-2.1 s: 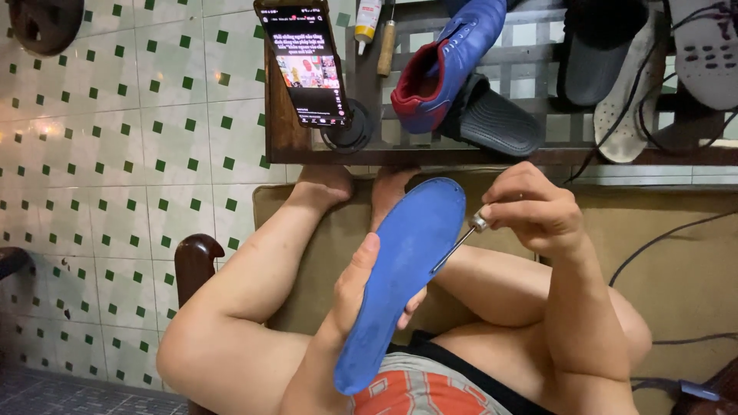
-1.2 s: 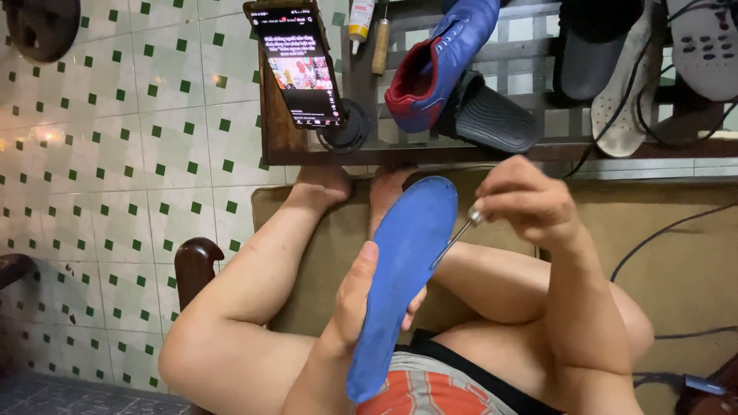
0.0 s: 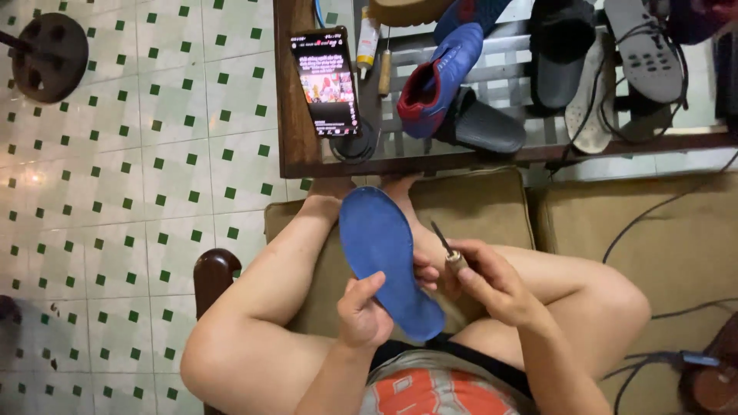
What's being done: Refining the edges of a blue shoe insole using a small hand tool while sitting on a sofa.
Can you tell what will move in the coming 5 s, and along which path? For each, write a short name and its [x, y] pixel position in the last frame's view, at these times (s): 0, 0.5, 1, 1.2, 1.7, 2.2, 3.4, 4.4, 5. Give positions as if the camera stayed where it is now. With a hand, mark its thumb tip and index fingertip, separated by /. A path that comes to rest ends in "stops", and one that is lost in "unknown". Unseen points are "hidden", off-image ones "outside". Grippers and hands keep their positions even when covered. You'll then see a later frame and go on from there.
blue shoe insole: [386, 263] [360, 358] outside outside stops
small wooden-handled metal tool: [454, 258] [439, 364] outside outside outside [393, 404] [386, 412] [391, 403] [392, 404]
left hand: [382, 277]/[420, 258] [340, 352]/[392, 334] outside outside outside outside stops
right hand: [463, 272]/[448, 246] [443, 376]/[427, 351] outside/[385, 410] outside/[383, 406] outside/[399, 413] outside/[405, 406] outside/[400, 413] [405, 406]/[411, 410] [407, 404]/[415, 413]

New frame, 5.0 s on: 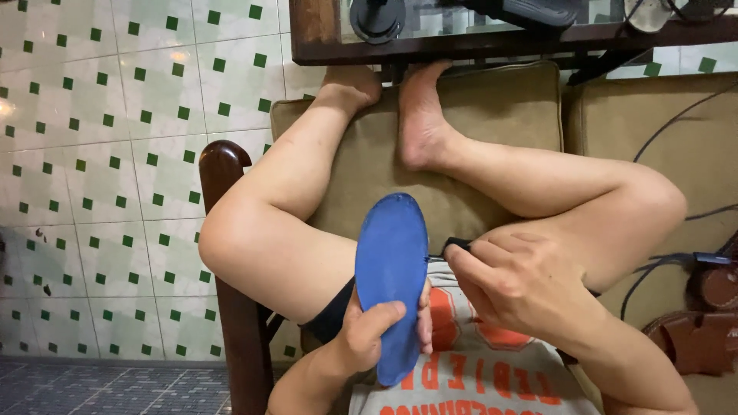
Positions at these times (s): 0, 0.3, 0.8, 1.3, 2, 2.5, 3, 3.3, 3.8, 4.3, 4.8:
small wooden-handled metal tool: [442, 257] [439, 251] [442, 251] [447, 272] [449, 253] [463, 257] [478, 249] [445, 280] [436, 281] stops
left hand: [407, 309]/[427, 307] [402, 308]/[425, 307] [409, 314]/[429, 314] [414, 311]/[434, 314] [415, 316]/[432, 318] [413, 309]/[434, 314] [358, 265]/[430, 312] [391, 297]/[436, 285] [407, 303]/[419, 294] [413, 303]/[419, 296] [414, 298]/[423, 293]
right hand: [459, 255]/[468, 265] [456, 248]/[456, 248] [460, 248]/[460, 250] [472, 275]/[475, 280] [469, 263]/[475, 272] [481, 275]/[484, 279] [498, 253]/[489, 252] [453, 287]/[449, 286] [447, 294]/[432, 278] [443, 292]/[432, 272] [444, 291]/[437, 278]

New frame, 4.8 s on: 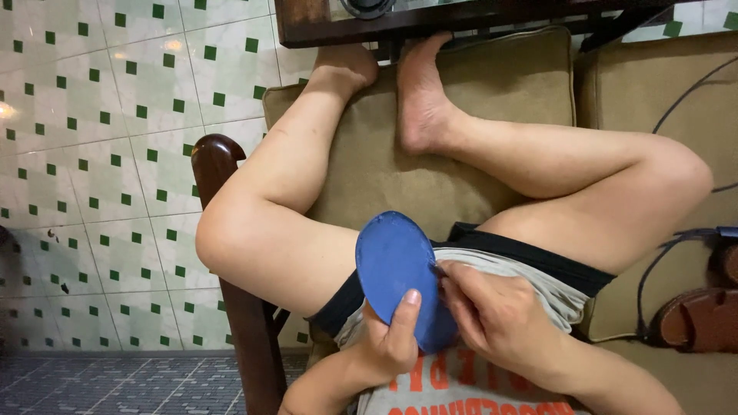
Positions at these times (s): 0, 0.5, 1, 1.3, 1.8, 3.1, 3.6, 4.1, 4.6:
blue shoe insole: [401, 280] [403, 278] [407, 279] [404, 277] [407, 278] [406, 278] [404, 289] [409, 295] [417, 299]
small wooden-handled metal tool: [442, 272] [444, 266] [442, 265] [443, 267] [442, 265] [442, 265] [454, 261] [465, 277] [463, 285]
left hand: [416, 295]/[426, 288] [419, 291]/[425, 292] [421, 292]/[429, 286] [418, 292]/[426, 294] [418, 291]/[425, 289] [420, 293]/[423, 292] [407, 292]/[437, 309] [357, 283]/[440, 325] [373, 284]/[446, 326]
right hand: [448, 287]/[439, 274] [448, 279]/[445, 267] [445, 276]/[441, 266] [448, 282]/[446, 277] [444, 274]/[448, 283] [444, 277]/[441, 272] [483, 264]/[457, 259] [475, 274]/[467, 262] [471, 282]/[471, 286]

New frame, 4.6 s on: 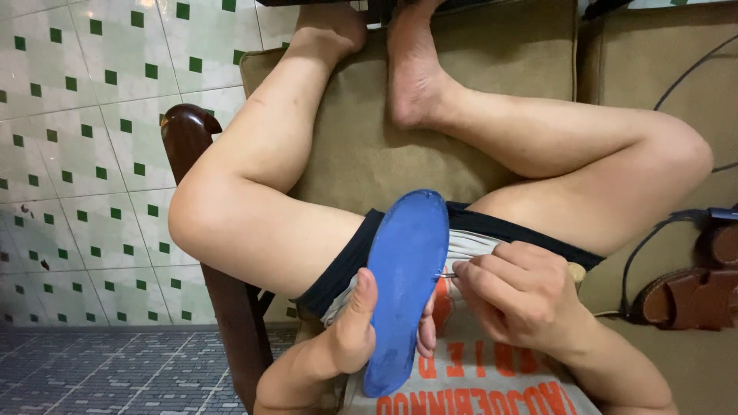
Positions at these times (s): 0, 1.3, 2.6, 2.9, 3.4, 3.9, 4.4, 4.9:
small wooden-handled metal tool: [453, 276] [447, 267] [449, 260] [455, 247] stops
left hand: [357, 272]/[434, 315] [359, 274]/[432, 312] [362, 274]/[437, 317] [369, 276]/[438, 310] [367, 279]/[436, 324] [376, 279]/[447, 315] [365, 279]/[441, 312] [367, 275]/[442, 312]
right hand: [462, 273]/[462, 276] [456, 273]/[457, 267] [457, 260]/[461, 265] [460, 250]/[465, 253] stops

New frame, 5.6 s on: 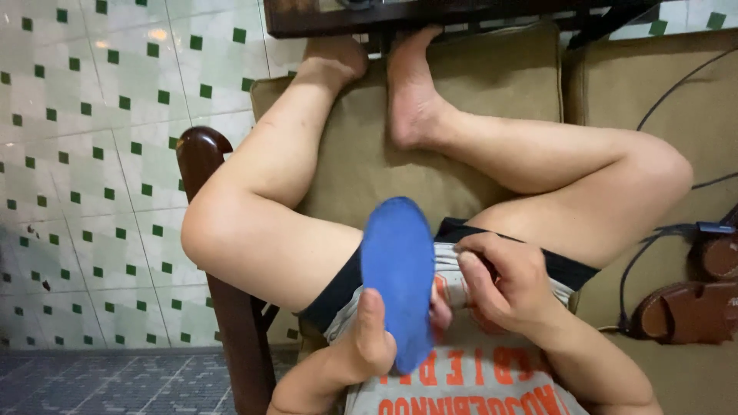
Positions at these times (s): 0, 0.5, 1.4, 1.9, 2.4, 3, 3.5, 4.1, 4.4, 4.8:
blue shoe insole: [401, 281] [406, 257] [435, 251] [439, 248] [441, 244] [442, 243] [445, 241] [506, 224] [535, 227] [510, 225]
small wooden-handled metal tool: [457, 248] [467, 262] [489, 291] [489, 288] [490, 284] [490, 282] [492, 279] hidden hidden hidden
left hand: [361, 286]/[442, 293] [404, 93]/[400, 100] [359, 55]/[356, 62] [366, 51]/[361, 56] [359, 51]/[353, 66] [360, 63]/[359, 67] [362, 61]/[359, 65] [484, 92]/[476, 72] [487, 119]/[468, 118] [448, 174]/[424, 181]
right hand: [466, 256]/[458, 251] [431, 300]/[458, 307] [458, 289]/[481, 307] [460, 283]/[482, 304] [460, 281]/[485, 300] [458, 280]/[494, 295] [461, 280]/[494, 293] [512, 264]/[527, 284] [538, 268]/[550, 291] [519, 264]/[535, 283]

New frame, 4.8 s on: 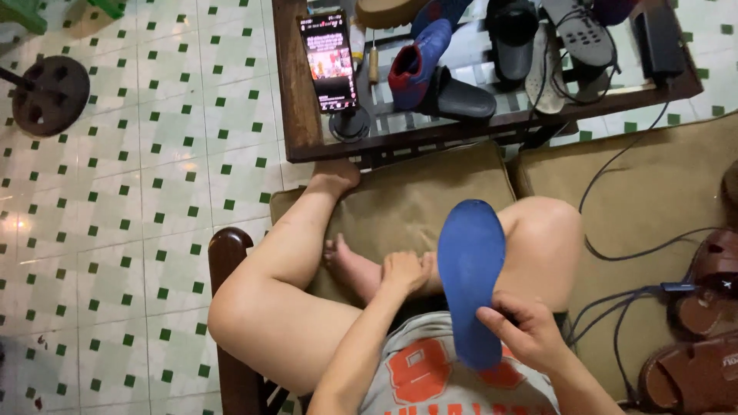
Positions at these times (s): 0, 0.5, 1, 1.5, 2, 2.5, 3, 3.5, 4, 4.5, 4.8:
blue shoe insole: [470, 280] [423, 302] [375, 301] [368, 315] [374, 320] [378, 321] [386, 325] [388, 323] [385, 324] [388, 327] [384, 322]
small wooden-handled metal tool: hidden hidden [462, 316] [402, 298] [404, 297] [407, 292] stops
left hand: [429, 253]/[412, 262] [380, 281]/[445, 267] [363, 280]/[394, 280] [373, 316]/[383, 300] [383, 325]/[395, 305] [384, 324]/[393, 300] [391, 326]/[401, 320] [392, 321]/[401, 294] [392, 325]/[402, 305] [391, 331]/[396, 326] [391, 323]/[397, 294]
right hand: [482, 311]/[499, 328] [440, 321]/[457, 335] [461, 320]/[441, 328] [431, 302]/[405, 296] [424, 299]/[404, 286] [428, 296]/[409, 284] [425, 294]/[405, 280] [428, 295]/[410, 287] [426, 295]/[414, 286] [416, 292]/[402, 280] [435, 294]/[415, 283]

